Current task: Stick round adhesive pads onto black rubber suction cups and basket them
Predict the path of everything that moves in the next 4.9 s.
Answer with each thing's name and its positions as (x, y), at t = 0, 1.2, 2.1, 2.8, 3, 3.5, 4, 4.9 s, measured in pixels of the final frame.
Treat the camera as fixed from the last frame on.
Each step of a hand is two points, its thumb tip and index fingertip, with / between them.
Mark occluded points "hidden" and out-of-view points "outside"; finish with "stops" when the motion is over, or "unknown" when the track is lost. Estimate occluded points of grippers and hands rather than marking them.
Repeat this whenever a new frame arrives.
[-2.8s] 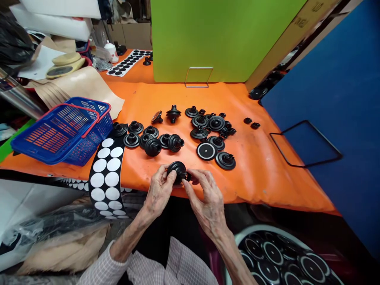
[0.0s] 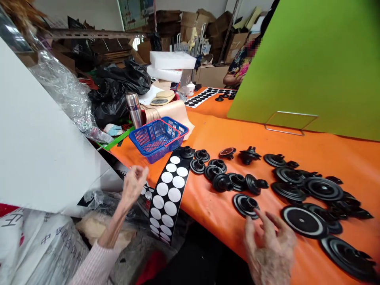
black rubber suction cup: (185, 152) (207, 185) (211, 186) (211, 186) (211, 186) (212, 190) (212, 203) (211, 207)
black backing sheet with white circles: (169, 192) (160, 208) (166, 212) (167, 204) stops
round black adhesive pad: hidden hidden hidden (189, 202) (197, 205) (235, 223) (225, 214) (213, 207)
left hand: (150, 164)/(145, 166) (161, 189)/(161, 186) (178, 192)/(177, 189) (188, 195)/(181, 202) (199, 200)/(192, 207) (219, 185)/(215, 181) (214, 207)/(217, 196) (214, 212)/(217, 199)

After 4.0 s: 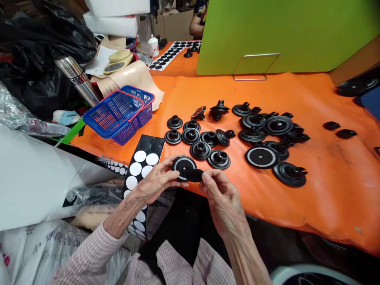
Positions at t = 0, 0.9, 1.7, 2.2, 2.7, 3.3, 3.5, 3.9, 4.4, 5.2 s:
black rubber suction cup: (184, 168) (185, 172) (175, 168) (126, 109) (125, 112) (125, 112) (125, 112) hidden hidden hidden
black rubber suction cup: (201, 150) (201, 150) (201, 150) (201, 150) (201, 150) (201, 150) (201, 150) (201, 150) (201, 150) (188, 163)
black backing sheet with white circles: (140, 182) (140, 182) (140, 182) (138, 190) (143, 190) (145, 188) (148, 187) (147, 187) (148, 188) (148, 175)
round black adhesive pad: (194, 175) (185, 172) (174, 168) (118, 106) hidden hidden hidden hidden hidden hidden
round black adhesive pad: hidden hidden hidden hidden hidden hidden (155, 139) (168, 150) (199, 157) (208, 173)
left hand: (183, 171)/(187, 161) (184, 176)/(188, 163) (175, 170)/(177, 162) (132, 155)/(130, 153) (144, 146)/(150, 146) (148, 147)/(154, 144) (151, 146)/(158, 142) (151, 147)/(146, 148) (173, 148)/(172, 146) (191, 163)/(193, 159)
right hand: (204, 172)/(203, 179) (194, 170)/(194, 175) (180, 170)/(185, 170) (127, 102)/(135, 110) (151, 152)/(150, 145) (152, 138)/(154, 136) (149, 140)/(151, 136) (170, 147)/(165, 152) (203, 157)/(203, 163) (218, 172)/(217, 179)

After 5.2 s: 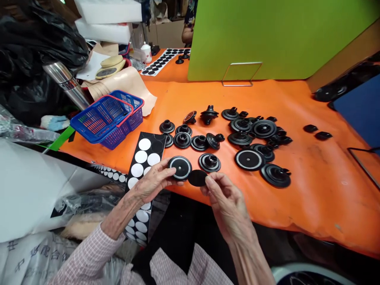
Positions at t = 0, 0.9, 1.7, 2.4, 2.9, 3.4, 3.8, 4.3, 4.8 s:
black rubber suction cup: (179, 168) (179, 175) (176, 174) (175, 175) (171, 174) (84, 99) hidden hidden hidden
black backing sheet with white circles: (142, 180) (142, 180) (142, 180) (142, 180) (142, 180) (142, 180) (136, 195) (133, 192) (135, 179)
round black adhesive pad: (198, 178) (179, 175) (176, 175) (174, 175) (170, 174) (78, 96) hidden hidden hidden
round black adhesive pad: hidden hidden hidden hidden hidden hidden (153, 156) (154, 150) (162, 164)
left hand: (181, 168)/(183, 164) (177, 182)/(182, 166) (174, 182)/(179, 165) (173, 174)/(178, 165) (170, 174)/(172, 166) (92, 107)/(94, 101) (147, 153)/(145, 152) (146, 152)/(147, 156) (164, 165)/(162, 168)
right hand: (207, 177)/(207, 183) (187, 174)/(186, 179) (185, 173)/(184, 178) (183, 173)/(183, 178) (179, 173)/(185, 174) (129, 105)/(134, 109) (153, 161)/(152, 152) (158, 148)/(154, 150) (166, 176)/(168, 164)

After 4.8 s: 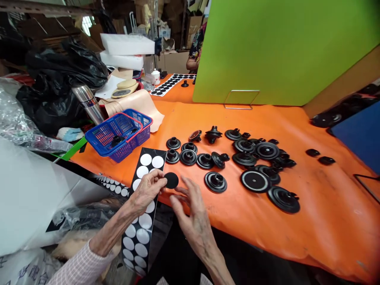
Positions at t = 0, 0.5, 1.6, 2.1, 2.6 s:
black rubber suction cup: (172, 157) (176, 145) (183, 189) (182, 190) (178, 191)
round black adhesive pad: (171, 180) (200, 189) (184, 190) (182, 190) (178, 191)
left hand: (173, 181)/(170, 184) (178, 144)/(180, 141) (181, 195)/(186, 180) (180, 195)/(184, 182) (176, 191)/(178, 182)
right hand: (175, 193)/(177, 180) (207, 191)/(207, 196) (193, 190)/(192, 195) (191, 190)/(189, 195) (186, 191)/(188, 193)

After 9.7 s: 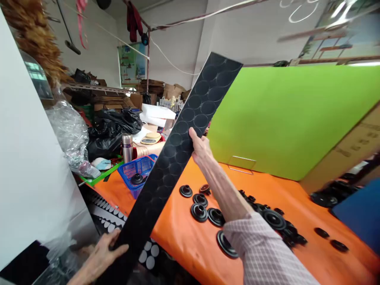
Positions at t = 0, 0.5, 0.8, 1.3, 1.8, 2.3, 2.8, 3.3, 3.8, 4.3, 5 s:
black rubber suction cup: (199, 212) (199, 212) (199, 212) (199, 212) (199, 212) (199, 212) (199, 212) (199, 212) (199, 212) (199, 212) (207, 231)
long strip of black adhesive pads: (172, 162) (170, 213) (167, 209) (167, 205) (175, 202) (178, 203) (175, 204) (175, 205) (176, 207) (179, 204) (182, 210)
round black adhesive pad: hidden hidden hidden hidden hidden hidden hidden hidden outside (166, 270) (229, 278)
left hand: (126, 241)/(124, 233) (164, 198)/(162, 207) unknown
right hand: (188, 127)/(186, 133) (186, 179)/(186, 179) (169, 248)/(163, 245) (185, 189)/(185, 186) (191, 229)/(191, 226) outside outside outside/(154, 281) outside outside/(167, 275) outside/(232, 279)

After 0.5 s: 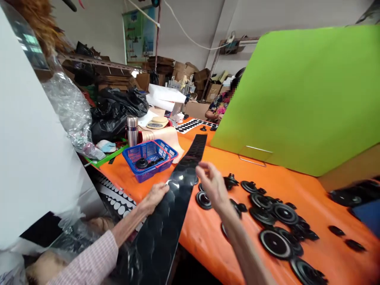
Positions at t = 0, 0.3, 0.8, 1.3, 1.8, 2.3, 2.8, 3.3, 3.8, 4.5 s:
black rubber suction cup: (204, 200) (204, 200) (204, 200) (204, 200) (204, 200) (204, 200) (204, 200) (204, 200) (204, 200) (213, 218)
long strip of black adhesive pads: (175, 198) (172, 195) (172, 190) (180, 188) (184, 190) (182, 191) (181, 191) (182, 194) (186, 192) (189, 197)
round black adhesive pad: hidden hidden hidden hidden hidden hidden hidden (157, 281) (170, 254) (235, 266)
right hand: (195, 167)/(195, 166) (174, 233)/(167, 228) (191, 176)/(191, 173) (196, 215)/(196, 212) outside outside (161, 280)/(157, 261) (160, 276)/(159, 265) (178, 278)/(171, 259) (245, 275)/(238, 267)

